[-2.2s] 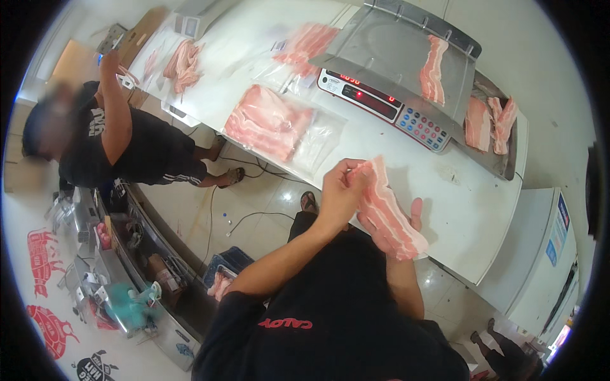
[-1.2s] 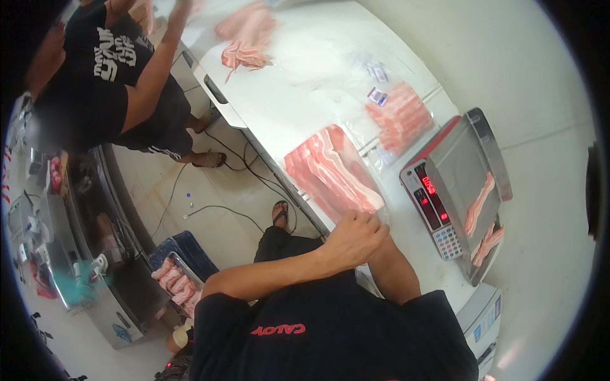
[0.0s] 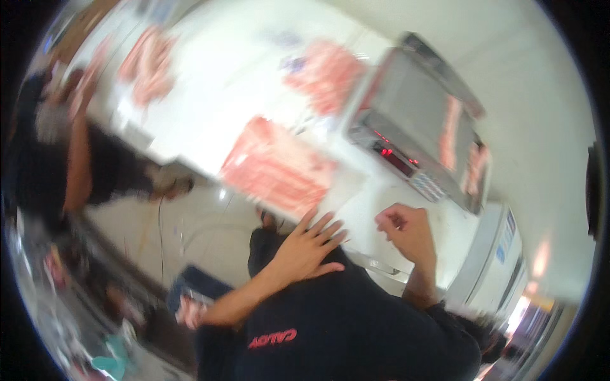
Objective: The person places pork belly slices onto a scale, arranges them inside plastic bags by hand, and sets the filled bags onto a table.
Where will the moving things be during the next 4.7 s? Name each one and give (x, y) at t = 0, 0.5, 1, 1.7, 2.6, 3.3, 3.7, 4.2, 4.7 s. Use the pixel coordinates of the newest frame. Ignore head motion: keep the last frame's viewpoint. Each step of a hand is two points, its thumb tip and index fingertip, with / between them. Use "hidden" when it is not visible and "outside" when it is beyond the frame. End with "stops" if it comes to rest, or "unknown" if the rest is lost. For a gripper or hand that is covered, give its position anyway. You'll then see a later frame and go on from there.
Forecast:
pork belly slice: (449, 133) (445, 117) (500, 176) (467, 232) (478, 228) (472, 228) (461, 222) (464, 227) (470, 234)
left hand: (342, 265)/(345, 229) (404, 259)/(417, 236) (513, 171)/(514, 145) (463, 232)/(467, 217) (470, 202)/(469, 187) (473, 226)/(470, 216) (463, 221)/(468, 201) (483, 219)/(479, 218) (497, 217)/(491, 211)
right hand: (382, 213)/(384, 213) (435, 146)/(444, 137) (519, 171)/(524, 160) (454, 233)/(458, 227) (496, 237)/(493, 231) (469, 230)/(478, 222) (465, 231)/(461, 219) (453, 234)/(449, 225) (450, 252)/(443, 240)

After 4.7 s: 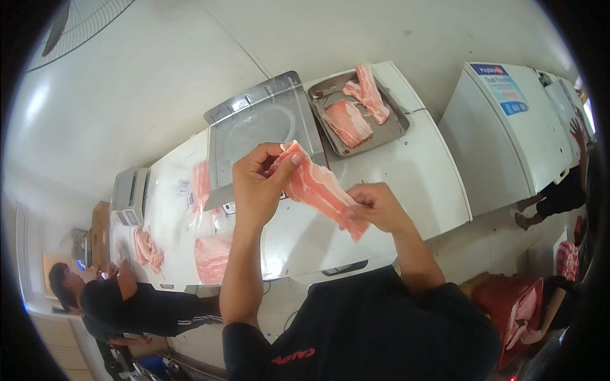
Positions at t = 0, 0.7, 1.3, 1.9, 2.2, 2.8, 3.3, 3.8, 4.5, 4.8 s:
clear plastic bag of pork slices: (215, 259) (222, 254) (194, 258) (192, 254) (194, 254) (214, 257) (215, 256) (213, 257) (217, 257) (222, 258)
pork belly slice: (319, 189) (316, 253) (206, 251) (192, 248) (193, 247) (224, 245) hidden hidden hidden hidden
left hand: (298, 153)/(293, 157) (260, 257)/(248, 260) (259, 269)/(252, 264) (218, 267)/(203, 252) (220, 269)/(203, 250) (236, 276)/(220, 250) (229, 269)/(221, 252) (209, 263)/(210, 250) (234, 266)/(228, 254) (235, 267)/(229, 254)
right hand: (348, 214)/(343, 207) (327, 230)/(298, 237) (211, 249)/(204, 245) (189, 245)/(189, 241) (196, 240)/(192, 240) (252, 249)/(249, 244) (252, 258)/(243, 250) (246, 259)/(231, 247) (240, 268)/(235, 246) (253, 268)/(244, 249)

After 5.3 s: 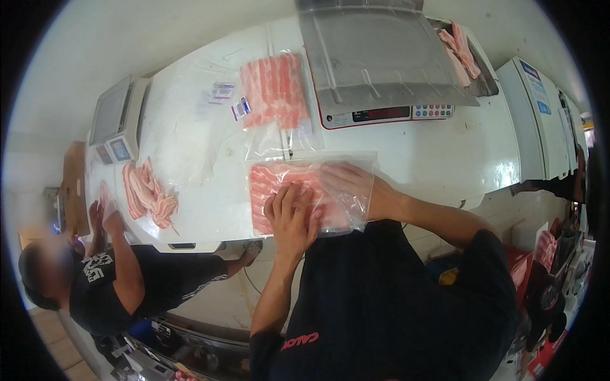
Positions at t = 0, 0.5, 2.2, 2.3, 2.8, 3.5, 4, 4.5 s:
clear plastic bag of pork slices: (308, 195) (301, 196) (217, 94) (247, 92) (265, 107) stops
stack of pork belly slices: hidden (443, 61) (443, 61) (443, 61) (443, 61) (443, 61) (413, 58) (375, 6)
left hand: (317, 209)/(310, 190) (310, 212)/(299, 191) (179, 144)/(188, 151) (216, 149)/(220, 159) (232, 93)/(227, 76) (165, 107)/(146, 95) (253, 191)/(230, 191) (257, 193)/(240, 196)
right hand: (340, 205)/(326, 183) (345, 198)/(328, 184) (272, 118)/(273, 137) (288, 140)/(289, 149) (317, 169)/(317, 171) (454, 134)/(454, 135) (413, 60)/(427, 52) outside

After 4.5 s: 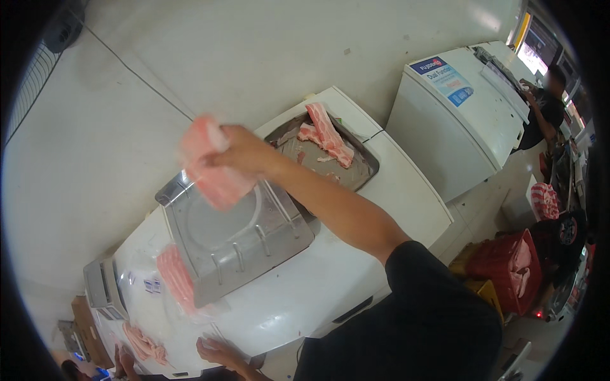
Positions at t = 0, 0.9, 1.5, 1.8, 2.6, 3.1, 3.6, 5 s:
stack of pork belly slices: (217, 164) (211, 225) stops
long pork belly strip: (329, 133) (289, 149) (296, 165) stops
ragged pork belly strip: (312, 134) (312, 134) (327, 139) (259, 156) (233, 209) (227, 210) (220, 203) hidden
left hand: (207, 339)/(200, 341) (213, 328)/(206, 330) (213, 341)/(208, 340) (215, 338)/(208, 338) (205, 347)/(197, 343) (210, 349)/(201, 344) (210, 350)/(205, 344) (305, 332)/(309, 324)
right hand: (211, 164)/(218, 145) (306, 148)/(307, 131) (317, 141)/(324, 126) (243, 159)/(248, 139) (185, 180)/(188, 146) (248, 210)/(253, 198) (227, 207)/(242, 198) (344, 378)/(352, 374)

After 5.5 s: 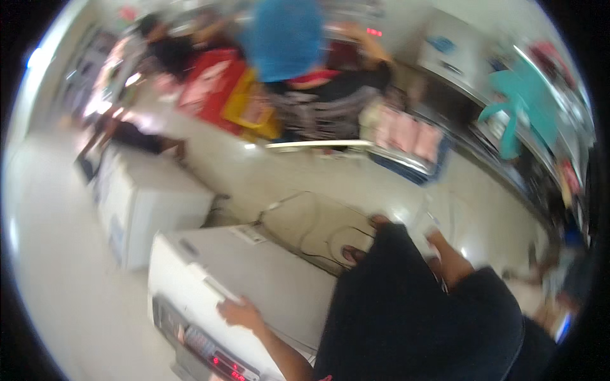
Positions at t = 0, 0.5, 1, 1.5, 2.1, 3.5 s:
bundle of pork belly slices: hidden (408, 133) (408, 133) (408, 133) (403, 133) (160, 352)
left hand: (242, 296)/(224, 300) (247, 292)/(231, 295) (228, 289)/(209, 299) (240, 287)/(214, 299) (247, 279)/(219, 290) (239, 283)/(228, 283)
right hand: (425, 237)/(426, 237) (411, 217)/(410, 217) (411, 186)/(413, 189) (407, 139)/(414, 142) (395, 133)/(404, 138) (150, 349)/(161, 354)

